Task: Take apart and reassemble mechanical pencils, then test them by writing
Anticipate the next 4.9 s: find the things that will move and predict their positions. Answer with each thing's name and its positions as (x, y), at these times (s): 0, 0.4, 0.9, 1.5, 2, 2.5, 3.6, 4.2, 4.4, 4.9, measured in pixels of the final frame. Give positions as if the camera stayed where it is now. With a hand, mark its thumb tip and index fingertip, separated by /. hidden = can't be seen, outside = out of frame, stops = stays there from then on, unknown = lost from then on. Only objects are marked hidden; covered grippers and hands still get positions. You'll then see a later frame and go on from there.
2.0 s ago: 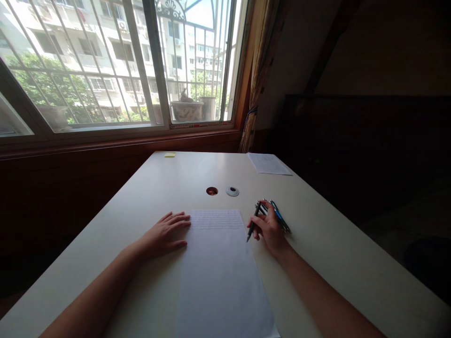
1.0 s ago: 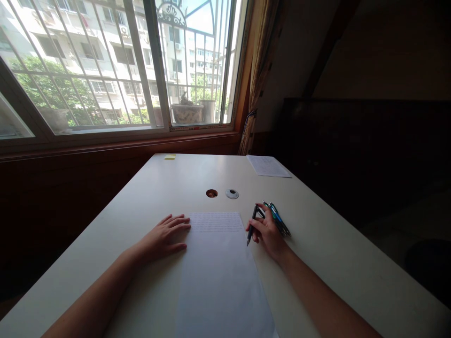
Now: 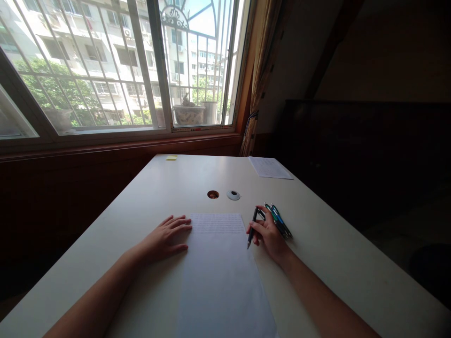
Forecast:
dark blue pen barrel: (253, 227) (254, 225) (224, 245) (216, 241) (214, 239) (212, 239) (202, 246) stops
left hand: (186, 247)/(194, 228) (186, 247)/(194, 228) (200, 249)/(206, 229) (195, 242)/(201, 237) (194, 240)/(198, 237) (195, 239)/(194, 246) (202, 249)/(205, 246) stops
right hand: (253, 221)/(256, 208) (253, 219)/(255, 206) (226, 250)/(221, 247) (227, 246)/(223, 243) (231, 240)/(229, 242) (233, 239)/(229, 240) (220, 248)/(217, 246) stops

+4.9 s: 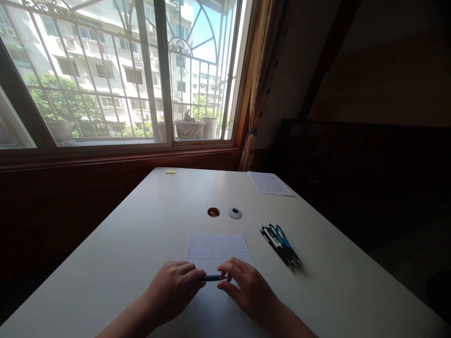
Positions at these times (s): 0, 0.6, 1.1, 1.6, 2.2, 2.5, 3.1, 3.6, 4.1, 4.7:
dark blue pen barrel: (204, 278) (203, 278) (203, 279) (201, 277) (197, 271) (196, 270) (194, 268) (194, 284) (191, 300) (191, 302)
small metal pen tip cone: hidden hidden hidden hidden hidden hidden (218, 268) (209, 281) (206, 286) (206, 286)
left hand: (203, 282)/(206, 278) (203, 281)/(206, 279) (203, 282)/(207, 278) (202, 281)/(205, 276) (197, 276)/(201, 270) (196, 275)/(200, 269) (193, 273)/(201, 265) (197, 283)/(202, 279) (199, 286)/(202, 285) (196, 287)/(198, 290)
right hand: (223, 283)/(220, 276) (222, 283)/(219, 278) (221, 283)/(220, 280) (222, 279)/(220, 281) (215, 274)/(214, 270) (217, 274)/(217, 270) (219, 274)/(219, 268) (210, 285)/(210, 279) (207, 290)/(206, 284) (207, 292)/(207, 286)

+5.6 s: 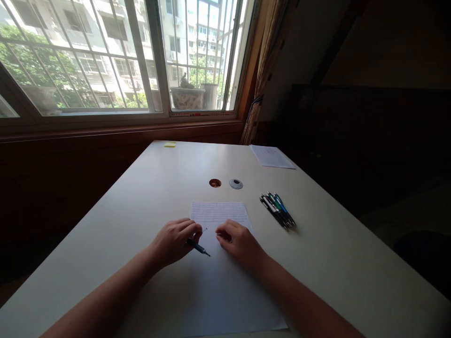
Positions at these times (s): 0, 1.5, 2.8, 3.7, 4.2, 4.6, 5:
dark blue pen barrel: (191, 242) (187, 232) (189, 238) (191, 245) (191, 245) (192, 248) (191, 249)
small metal pen tip cone: (218, 232) hidden (207, 231) stops
tiny pen spring: (205, 229) (200, 223) hidden (208, 238) stops
left hand: (195, 234)/(199, 237) (189, 230)/(193, 231) (192, 235)/(196, 236) (199, 238)/(202, 241) (198, 238)/(201, 241) (201, 240)/(204, 243) (203, 242)/(205, 245)
right hand: (221, 237)/(217, 236) (213, 236)/(212, 236) (212, 234)/(208, 230) (212, 239)/(213, 239) (214, 238)/(216, 238) (213, 239)/(213, 239) (212, 242)/(213, 240)

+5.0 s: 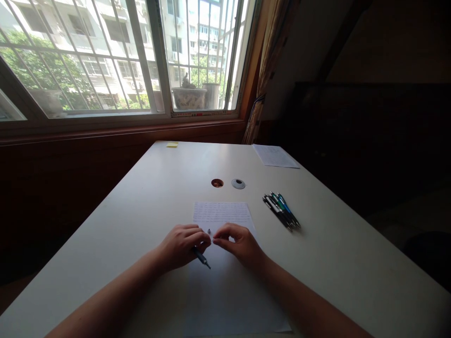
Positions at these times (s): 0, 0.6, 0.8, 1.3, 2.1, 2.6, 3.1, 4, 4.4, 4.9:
dark blue pen barrel: (194, 250) (191, 241) (188, 231) (190, 222) (191, 223) (196, 229) (197, 229) (188, 220) (187, 223) (187, 225)
tiny pen spring: (212, 239) (218, 231) (216, 232) stops
thin ink refill: hidden hidden hidden hidden hidden hidden hidden (225, 213) (219, 219) (220, 220)
left hand: (205, 243)/(208, 246) (202, 235)/(204, 235) (197, 231)/(200, 226) (196, 225)/(200, 221) (196, 227)/(200, 223) (200, 233)/(205, 226) (201, 234)/(206, 227) (195, 224)/(199, 218) (196, 224)/(199, 221) (197, 225)/(200, 225)
right hand: (214, 243)/(215, 241) (222, 232)/(222, 230) (221, 231)/(219, 233) (217, 231)/(213, 233) (218, 231)/(216, 227) (220, 233)/(218, 228) (221, 230)/(218, 230) (245, 213)/(244, 214) (237, 220)/(236, 221) (238, 219)/(237, 220)

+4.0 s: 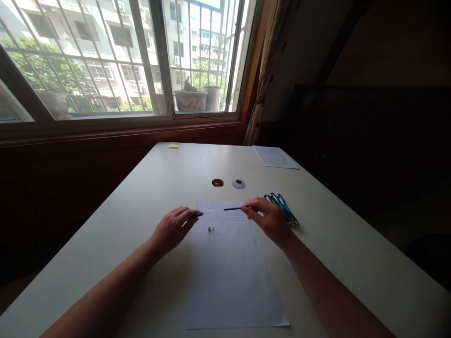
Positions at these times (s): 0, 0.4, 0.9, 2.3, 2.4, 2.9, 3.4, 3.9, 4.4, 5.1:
thin ink refill: (225, 209) (219, 216) (220, 216) (219, 220) stops
left hand: (196, 220)/(200, 215) (197, 221)/(200, 218) (198, 221)/(201, 221) (196, 225)/(198, 226) (195, 225)/(199, 226) (198, 226)/(201, 225) (200, 228)/(203, 227) (200, 229)/(202, 229) (198, 226)/(202, 228) (196, 223)/(199, 225)
right hand: (245, 210)/(244, 210) (237, 216)/(235, 217) (238, 215)/(236, 216) (236, 217)/(236, 222) stops

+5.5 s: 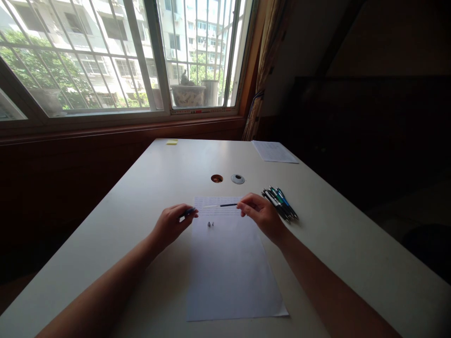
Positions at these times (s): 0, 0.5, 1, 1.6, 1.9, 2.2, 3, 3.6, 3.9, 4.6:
dark blue pen barrel: (184, 215) (183, 211) (184, 211) (184, 212) (185, 212) (186, 213) (206, 228) (215, 215) (217, 214) (220, 212)
thin ink refill: (223, 206) (235, 209) (224, 228) (219, 231) stops
left hand: (194, 215)/(196, 215) (193, 211)/(196, 209) (193, 212)/(196, 210) (194, 214)/(196, 211) (194, 214)/(197, 211) (195, 215)/(199, 211) (209, 234)/(218, 224) (199, 220)/(203, 211) (197, 217)/(201, 211) (195, 218)/(197, 212)
right hand: (240, 206)/(241, 209) (247, 207)/(245, 208) (232, 239)/(224, 240) (231, 241)/(224, 239) (227, 244)/(219, 240) (226, 243)/(219, 239) (222, 235)/(218, 230) (239, 220)/(236, 217) (240, 217)/(238, 215) (243, 215)/(240, 213)

